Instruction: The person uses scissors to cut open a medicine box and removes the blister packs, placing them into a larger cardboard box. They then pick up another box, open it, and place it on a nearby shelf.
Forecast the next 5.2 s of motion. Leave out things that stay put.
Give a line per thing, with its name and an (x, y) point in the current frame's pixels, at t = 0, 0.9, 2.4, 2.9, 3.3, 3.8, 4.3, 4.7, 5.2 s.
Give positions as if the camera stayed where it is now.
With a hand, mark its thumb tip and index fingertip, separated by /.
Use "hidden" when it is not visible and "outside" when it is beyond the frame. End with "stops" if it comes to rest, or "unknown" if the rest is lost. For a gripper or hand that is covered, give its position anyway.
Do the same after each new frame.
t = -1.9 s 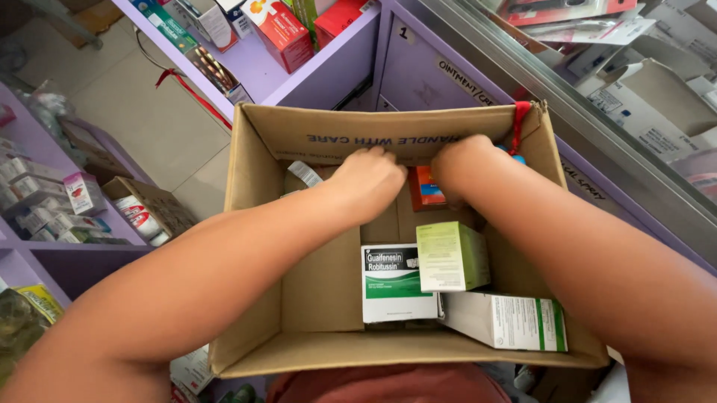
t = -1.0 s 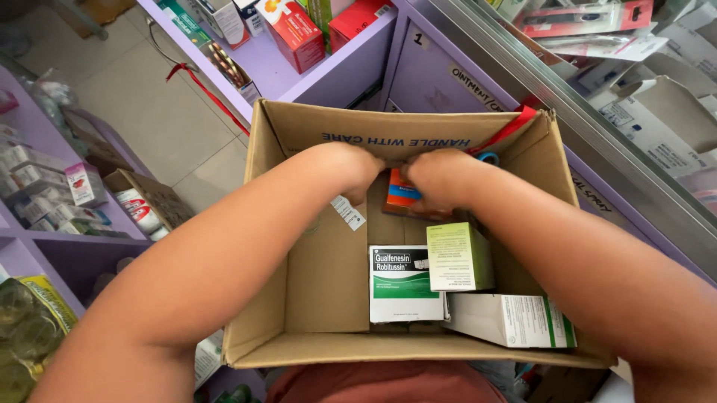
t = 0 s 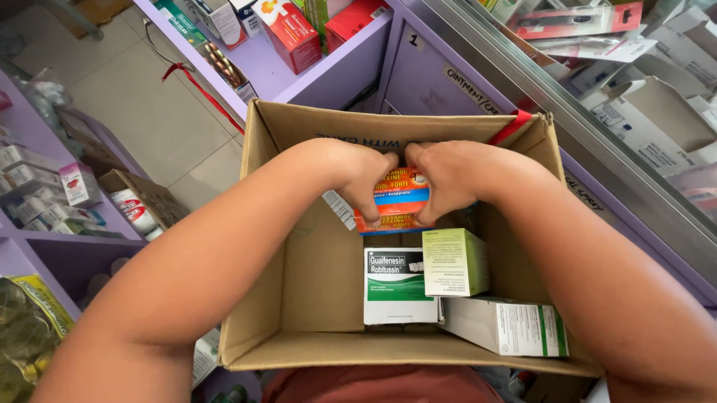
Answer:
orange and blue Rexidol Forte medicine box: (395, 201) (390, 197) (371, 200) (366, 202) (374, 198) (391, 196) (422, 137) (421, 100) (417, 101)
blue-handled scissors with red ribbon: (469, 173) (441, 202) stops
left hand: (369, 228)/(385, 173) (367, 213)/(380, 167) (367, 203)/(358, 181) (360, 198)/(347, 183) (359, 194)/(363, 174) (367, 192)/(372, 169) (399, 154)/(413, 94) (407, 137)/(395, 56) (404, 127)/(394, 55)
right hand: (424, 225)/(418, 169) (420, 206)/(400, 170) (404, 220)/(379, 165) (397, 222)/(370, 165) (401, 215)/(384, 166) (396, 180)/(392, 166) (426, 143)/(445, 98) (422, 124)/(450, 63) (429, 103)/(446, 69)

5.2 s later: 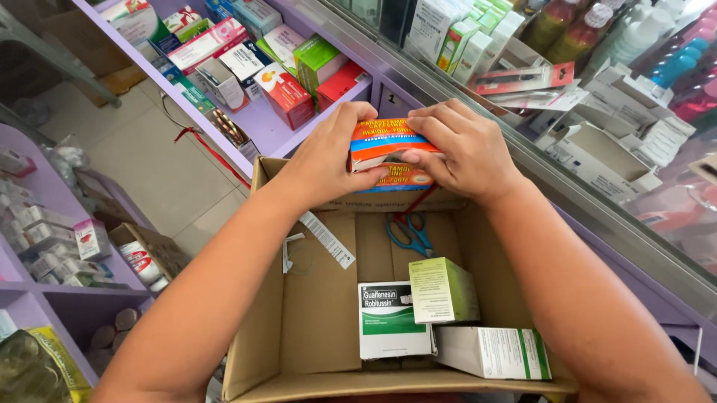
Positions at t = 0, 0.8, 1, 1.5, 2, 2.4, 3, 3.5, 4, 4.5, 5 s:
orange and blue Rexidol Forte medicine box: (392, 153) (402, 156) (404, 154) (401, 147) (395, 142) (391, 156) (387, 155) (390, 152) (384, 147) (390, 144) (392, 135)
left hand: (384, 175)/(370, 117) (385, 191)/(373, 107) (385, 190)/(366, 102) (385, 190)/(376, 88) (383, 177)/(371, 87) (392, 151)/(351, 60) (400, 147)/(312, 38) (400, 148)/(305, 33) (341, 107)/(287, 39) (346, 111)/(326, 118) (350, 127)/(360, 81)
right hand: (402, 155)/(414, 127) (441, 100)/(446, 113) (450, 82)/(471, 92) (423, 121)/(451, 80) (415, 127)/(429, 68) (426, 123)/(415, 94) (427, 134)/(407, 121) (419, 141)/(404, 132) (429, 129)/(407, 118) (436, 124)/(411, 107) (435, 114)/(424, 110)

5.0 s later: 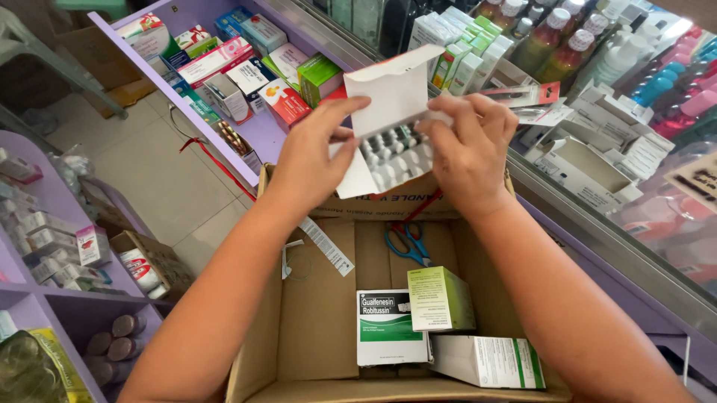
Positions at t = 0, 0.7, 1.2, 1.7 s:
orange and blue Rexidol Forte medicine box: (393, 151) (372, 127) (376, 131) (376, 131)
left hand: (353, 142)/(364, 99) (322, 122)/(341, 77) (327, 123)/(349, 82) (327, 121)/(347, 76)
right hand: (435, 132)/(425, 128) (410, 148)/(404, 144) (411, 158)/(389, 126) (411, 165)/(399, 141)

